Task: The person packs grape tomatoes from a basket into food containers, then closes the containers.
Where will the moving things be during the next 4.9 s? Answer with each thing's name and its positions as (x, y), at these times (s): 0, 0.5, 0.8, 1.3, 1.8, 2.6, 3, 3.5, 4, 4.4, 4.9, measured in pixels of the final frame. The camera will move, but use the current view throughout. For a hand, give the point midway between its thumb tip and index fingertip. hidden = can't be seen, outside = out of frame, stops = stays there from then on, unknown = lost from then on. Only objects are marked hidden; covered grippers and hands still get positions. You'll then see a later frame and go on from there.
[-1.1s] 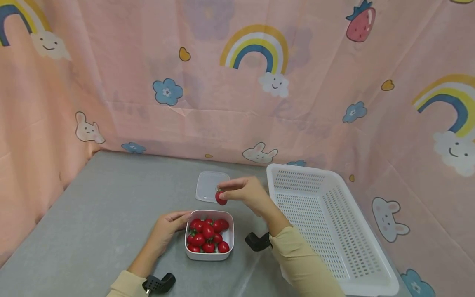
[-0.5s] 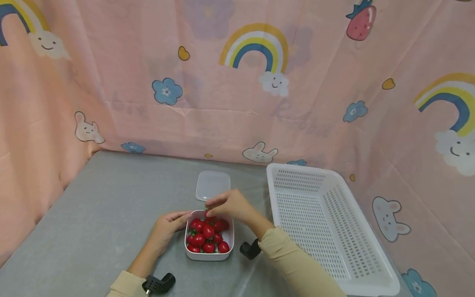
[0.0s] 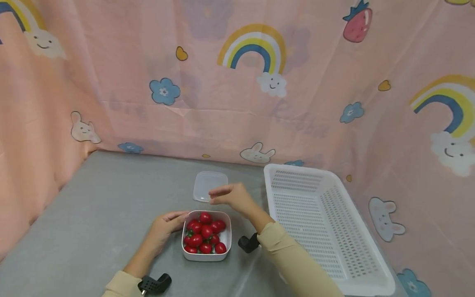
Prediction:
translucent square plastic lid: (210, 186) (210, 186) (210, 186) (211, 188) (209, 182) (211, 181) (209, 185) (210, 188) (210, 188) (213, 183) (211, 174)
left hand: (197, 213) (199, 186) (198, 178) (202, 182) (200, 181) (201, 177) (199, 179) (200, 183) (200, 182) (195, 180) (203, 190)
right hand: (218, 197) (236, 177) (237, 180) (235, 184) (234, 180) (238, 180) (237, 184) (237, 182) (237, 182) (239, 179) (237, 176)

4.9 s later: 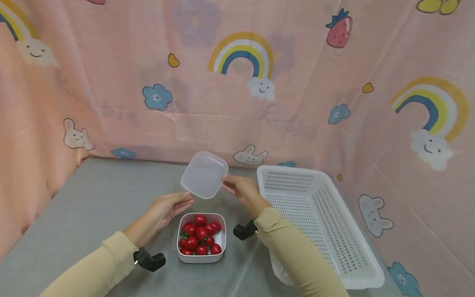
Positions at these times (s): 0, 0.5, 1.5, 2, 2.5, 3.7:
translucent square plastic lid: (204, 175) (202, 175) (202, 190) (205, 197) (205, 205) (202, 231)
left hand: (197, 192) (192, 183) (188, 185) (192, 195) (191, 205) (188, 221)
right hand: (231, 177) (226, 186) (232, 184) (234, 195) (233, 207) (233, 228)

